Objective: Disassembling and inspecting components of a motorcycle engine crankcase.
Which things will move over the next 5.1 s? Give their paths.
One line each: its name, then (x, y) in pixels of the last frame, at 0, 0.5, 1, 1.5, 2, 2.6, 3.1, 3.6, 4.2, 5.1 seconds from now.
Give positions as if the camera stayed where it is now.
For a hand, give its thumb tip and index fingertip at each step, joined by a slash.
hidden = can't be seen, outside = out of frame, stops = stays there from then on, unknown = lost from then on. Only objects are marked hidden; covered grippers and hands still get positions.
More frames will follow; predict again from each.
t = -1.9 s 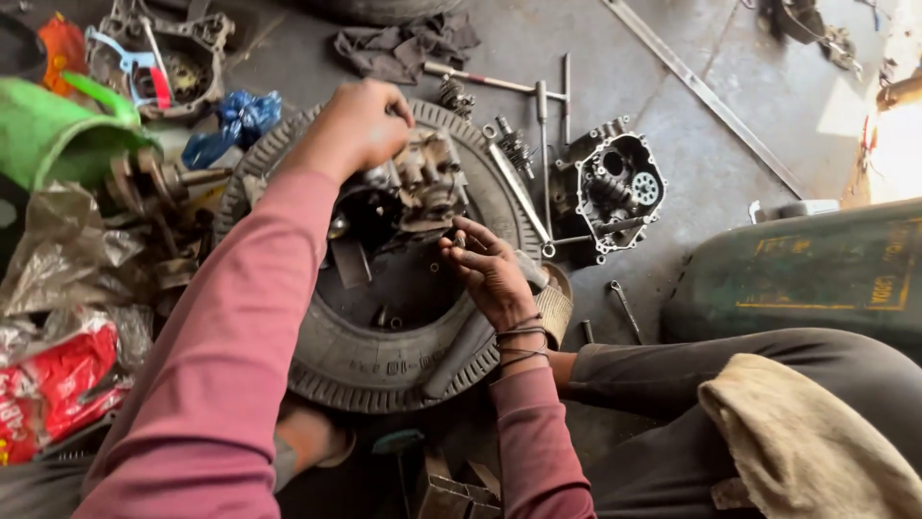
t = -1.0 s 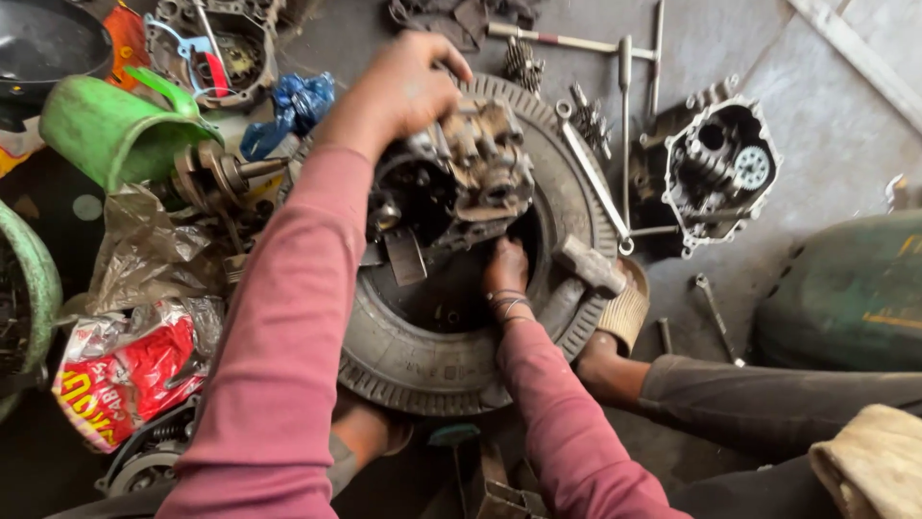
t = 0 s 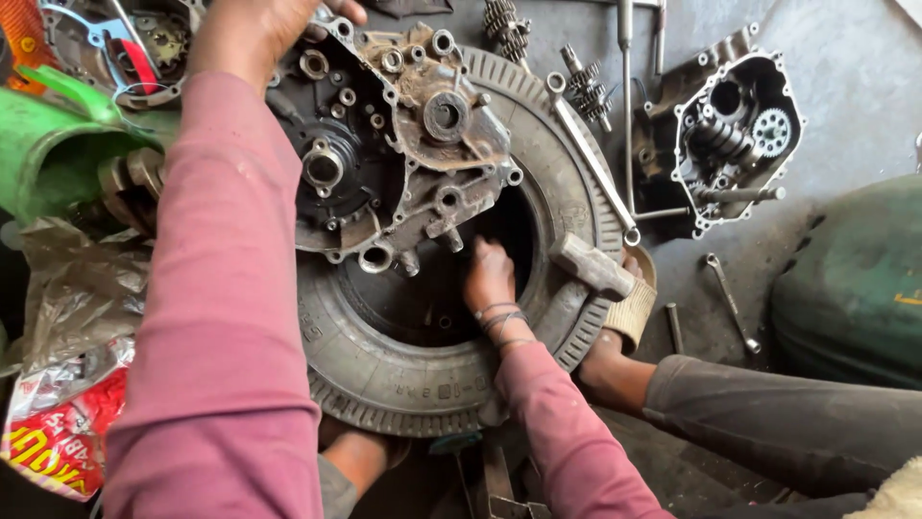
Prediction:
grimy aluminium crankcase half: (392, 144) (414, 169) (423, 150) (430, 149) (396, 149) stops
short threaded metal bolt: hidden (427, 321) (453, 320) (546, 255) (600, 230) (463, 366) (498, 407) (466, 385) (466, 425) hidden
small metal washer: hidden hidden (442, 349) (520, 287) hidden hidden (408, 498) hidden hidden hidden
left hand: outside/(353, 18) (382, 31)/(357, 35) (392, 13)/(359, 14) (383, 70)/(355, 14) unknown
right hand: (481, 260)/(477, 252) (432, 329)/(424, 328) (448, 349)/(434, 345) (534, 288)/(513, 273) (594, 248)/(564, 217) (478, 382)/(426, 329) (454, 443)/(397, 385) (431, 414)/(367, 347) (446, 489)/(369, 404) unknown

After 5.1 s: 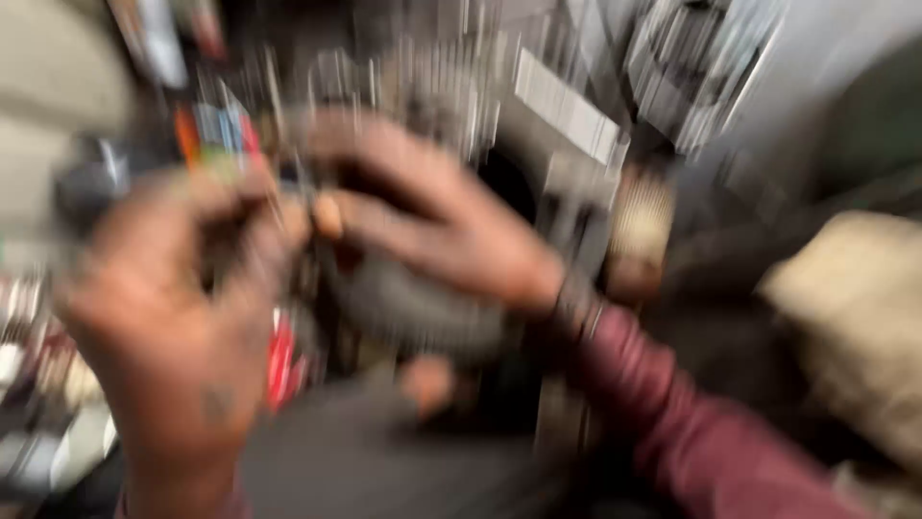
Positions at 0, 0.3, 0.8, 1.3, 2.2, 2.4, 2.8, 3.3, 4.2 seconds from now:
short threaded metal bolt: (300, 192) (338, 311) (341, 310) (336, 305) (356, 315) (352, 312) (345, 319) (336, 316) (332, 324)
left hand: (309, 245)/(277, 209) (331, 329)/(326, 294) (330, 331)/(328, 293) (325, 327)/(328, 292) (338, 344)/(352, 300) (337, 341)/(351, 297) (343, 342)/(351, 297) (338, 338)/(348, 297) (347, 343)/(346, 305)
right hand: (336, 247)/(303, 184) (357, 332)/(328, 261) (358, 337)/(352, 302) (365, 327)/(354, 295) (386, 333)/(368, 291) (381, 334)/(364, 292) (374, 342)/(358, 295) (378, 336)/(361, 299) (366, 335)/(363, 307)

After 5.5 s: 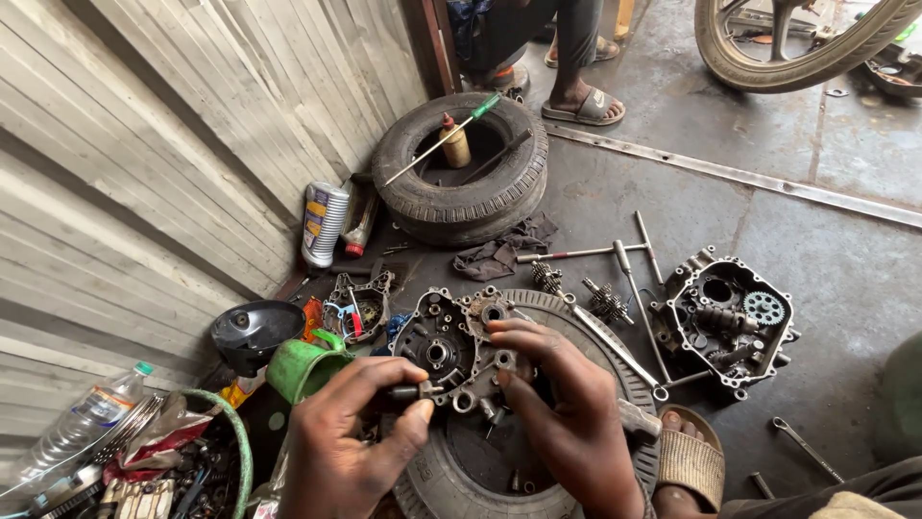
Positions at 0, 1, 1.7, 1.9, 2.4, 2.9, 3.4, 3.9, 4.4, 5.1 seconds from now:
grimy aluminium crankcase half: (464, 343) (464, 343) (464, 343) (464, 343) (464, 343) (457, 371) (479, 363) (467, 375) (477, 361) (451, 367)
short threaded metal bolt: (415, 391) (455, 430) (456, 429) (452, 422) (458, 398) (566, 306) (544, 332) (532, 346) hidden hidden
left hand: (422, 407)/(416, 381) (464, 455)/(459, 416) (452, 453)/(472, 419) (442, 442)/(458, 375) (435, 404)/(433, 365) (396, 379)/(384, 359) (424, 347)/(414, 324) (409, 357)/(410, 339) (456, 314)/(461, 305) (442, 386)/(446, 375)
right hand: (498, 384)/(492, 341) (490, 431)/(468, 396) (488, 461)/(473, 427) (473, 460)/(461, 423) (469, 434)/(461, 397) (583, 347)/(576, 314) (515, 361)/(518, 344) (522, 373)/(526, 355) (554, 366)/(559, 355) (674, 311)/(668, 304)

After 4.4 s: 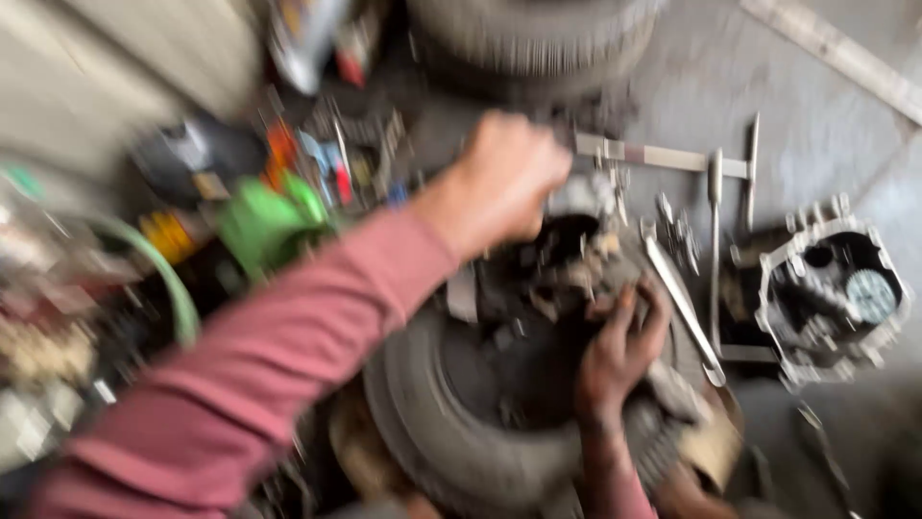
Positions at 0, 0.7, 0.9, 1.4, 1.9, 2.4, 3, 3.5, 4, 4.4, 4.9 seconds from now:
grimy aluminium crankcase half: (526, 259) (479, 266) (486, 303) (495, 323) (483, 367) (461, 409) (469, 410) (516, 323) (548, 271) (587, 274) (578, 312)
short threaded metal bolt: hidden hidden hidden hidden (791, 230) (657, 235) (665, 225) (803, 221) outside outside outside
left hand: (521, 196)/(532, 184) (475, 283)/(484, 270) (462, 289)/(469, 273) (454, 351)/(471, 306) (449, 450)/(466, 399) (426, 484)/(472, 486) (437, 492)/(484, 483) (458, 373)/(469, 289) (518, 259)/(544, 183) (559, 270)/(596, 202) (535, 316)/(568, 269)
right hand: (631, 292)/(639, 279) (781, 245)/(775, 233) (776, 253)/(757, 242) (819, 254)/(802, 241) (803, 247)/(811, 230) (665, 241)/(666, 225) (674, 236)/(676, 220) (904, 239)/(897, 211) outside outside outside

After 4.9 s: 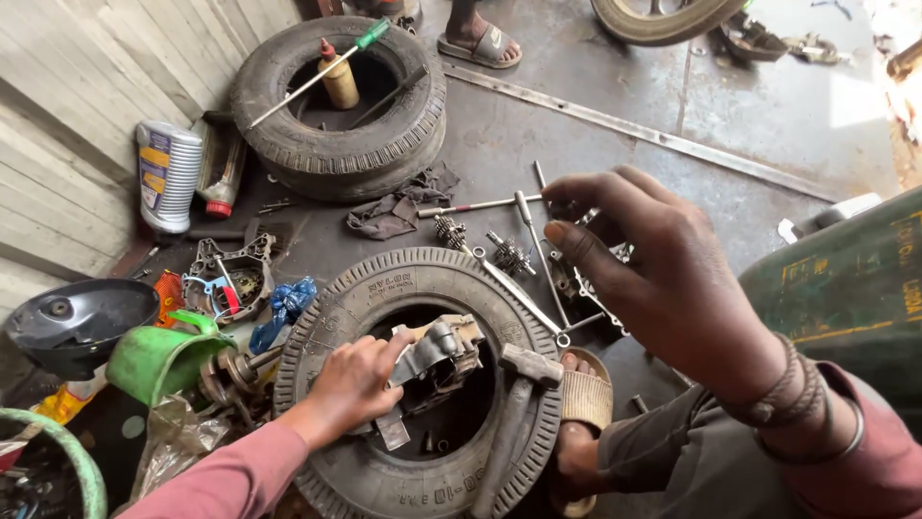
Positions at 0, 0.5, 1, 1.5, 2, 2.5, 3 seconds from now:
grimy aluminium crankcase half: (425, 368) (418, 370) (407, 368) (407, 360) (411, 356) (407, 358) (403, 357)
short threaded metal bolt: (523, 233) (512, 256) (501, 279) (505, 277) (505, 279) (504, 282) hidden
left hand: (395, 386)/(407, 335) (390, 391)/(397, 338) (383, 371)/(385, 319) (369, 363)/(368, 316) (367, 368)/(371, 315) (370, 370)/(368, 311) (388, 342)/(383, 294)
right hand: (549, 231)/(550, 196) (522, 283)/(512, 246) (514, 303)/(502, 267) (514, 314)/(506, 280) (508, 316)/(499, 283) (510, 318)/(496, 283) (507, 324)/(495, 288)

